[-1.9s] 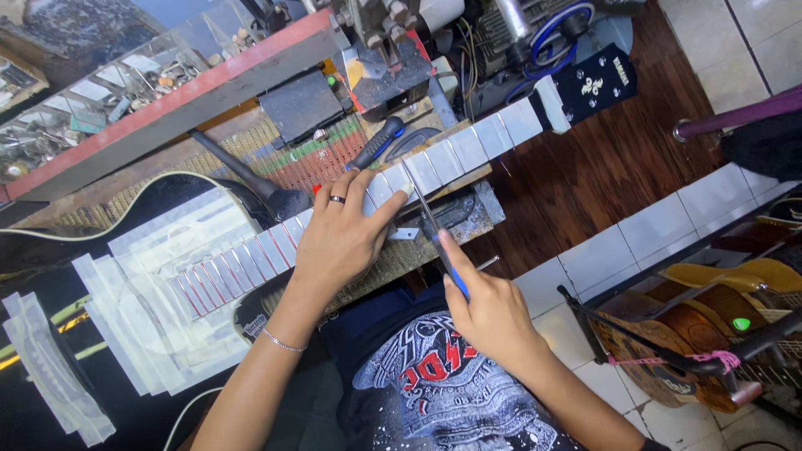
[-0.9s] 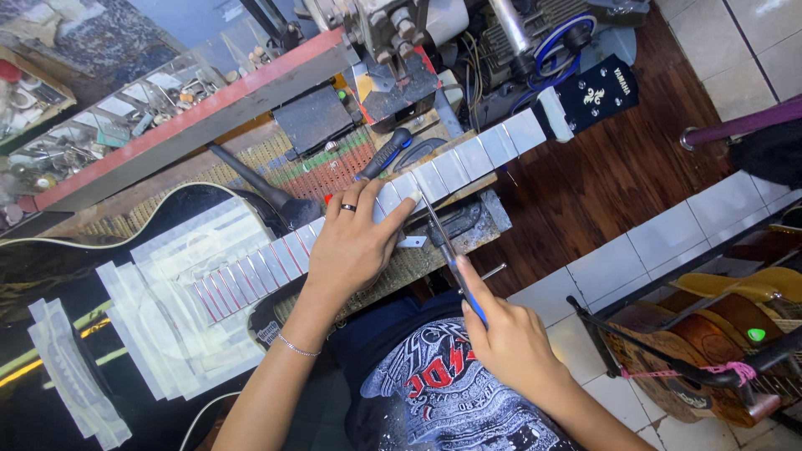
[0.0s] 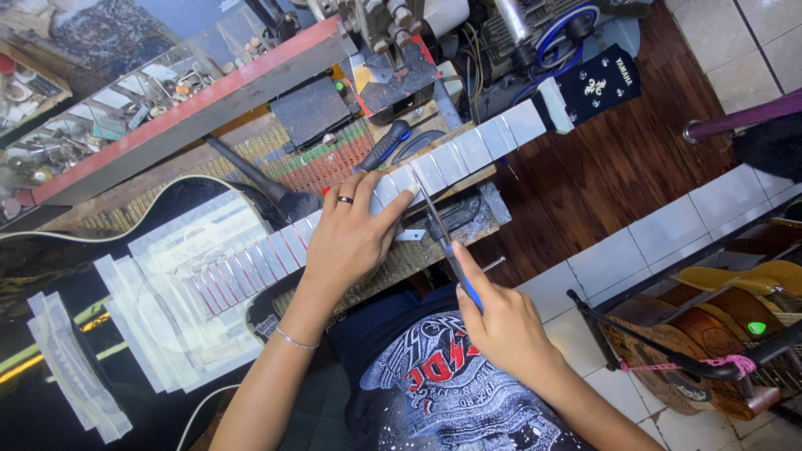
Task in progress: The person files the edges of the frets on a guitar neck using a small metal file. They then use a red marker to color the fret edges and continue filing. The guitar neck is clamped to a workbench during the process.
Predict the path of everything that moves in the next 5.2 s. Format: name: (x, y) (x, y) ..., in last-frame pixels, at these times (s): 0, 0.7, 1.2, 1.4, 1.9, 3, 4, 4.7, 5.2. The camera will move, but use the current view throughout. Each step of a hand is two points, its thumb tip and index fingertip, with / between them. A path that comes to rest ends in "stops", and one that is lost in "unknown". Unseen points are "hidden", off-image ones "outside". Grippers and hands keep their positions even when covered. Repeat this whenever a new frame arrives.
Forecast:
right hand: (464, 296)/(453, 244) (468, 310)/(464, 257) (459, 290)/(455, 237) (464, 305)/(460, 251) (454, 282)/(448, 229) (457, 279)/(448, 235) (452, 279)/(442, 232) (463, 304)/(452, 264) (461, 298)/(448, 254)

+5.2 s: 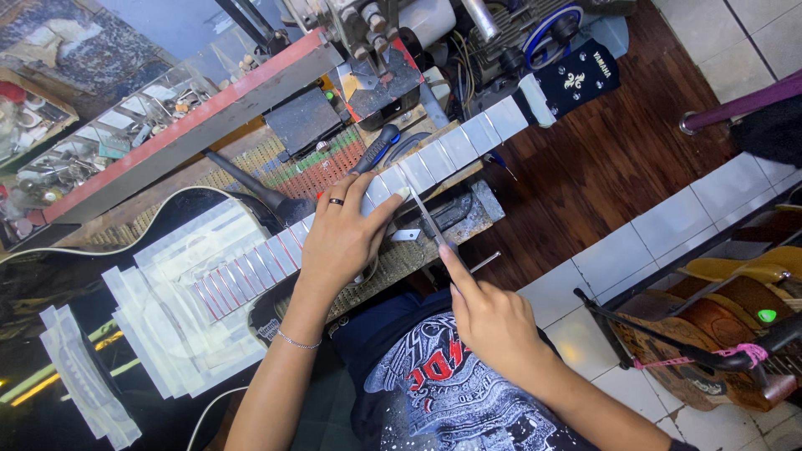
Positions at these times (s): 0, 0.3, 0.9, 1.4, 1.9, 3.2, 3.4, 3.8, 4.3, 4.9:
small metal file with blue and grey handle: (439, 241) (427, 215) (453, 256) (455, 260) (456, 250) (445, 231) (457, 259) (449, 238) (448, 236) (452, 251)
right hand: (456, 291)/(441, 249) (442, 260)/(432, 217) (471, 310)/(467, 256) (479, 303)/(471, 263) (490, 283)/(471, 251) (480, 264)/(462, 232) (486, 297)/(470, 264) (485, 271)/(464, 242) (482, 269)/(463, 238) (484, 287)/(465, 257)

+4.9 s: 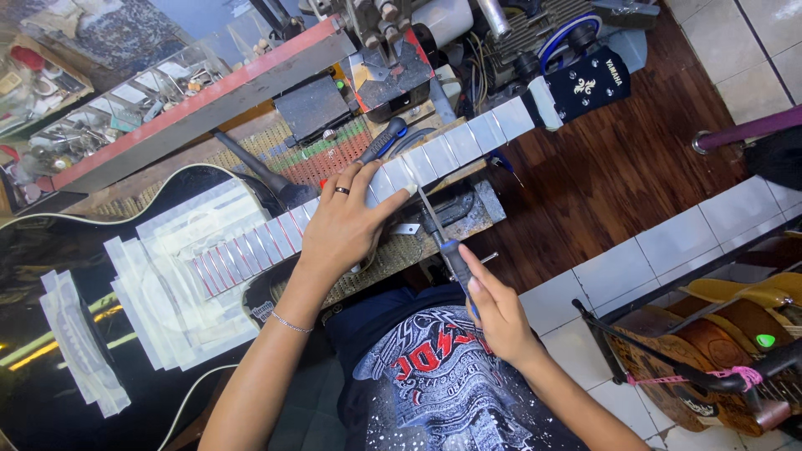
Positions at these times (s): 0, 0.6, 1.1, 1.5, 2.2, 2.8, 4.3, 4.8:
small metal file with blue and grey handle: (447, 246) (451, 254) (450, 253) (449, 245) (440, 227) (441, 228) (439, 243) (441, 245)
left hand: (387, 209)/(405, 190) (388, 209)/(405, 191) (389, 210)/(406, 190) (389, 208)/(400, 186) (389, 208)/(400, 183) (387, 207)/(400, 187) (390, 203)/(390, 182) (387, 203)/(393, 182)
right hand: (476, 283)/(460, 253) (477, 303)/(463, 269) (473, 300)/(458, 262) (477, 286)/(466, 249) (463, 269)/(453, 230) (471, 269)/(455, 237) (453, 290)/(452, 257) (457, 293)/(454, 257)

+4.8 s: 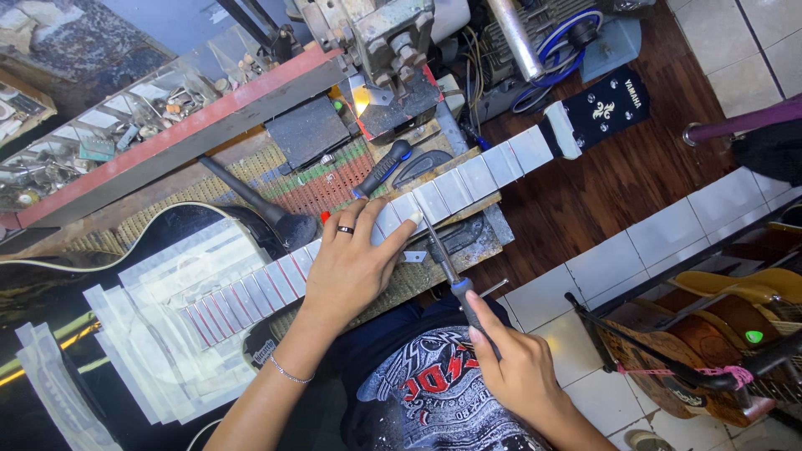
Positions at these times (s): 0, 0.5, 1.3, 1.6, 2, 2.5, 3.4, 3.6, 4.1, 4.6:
small metal file with blue and grey handle: (457, 282) (447, 262) (461, 289) (460, 287) (464, 293) (465, 295) (456, 276) (458, 284) stops
right hand: (476, 334)/(472, 297) (464, 311)/(460, 272) (481, 342)/(478, 300) (479, 337)/(474, 294) (482, 344)/(480, 307) (480, 344)/(477, 309) (474, 323)/(471, 287) (476, 332)/(473, 296) stops

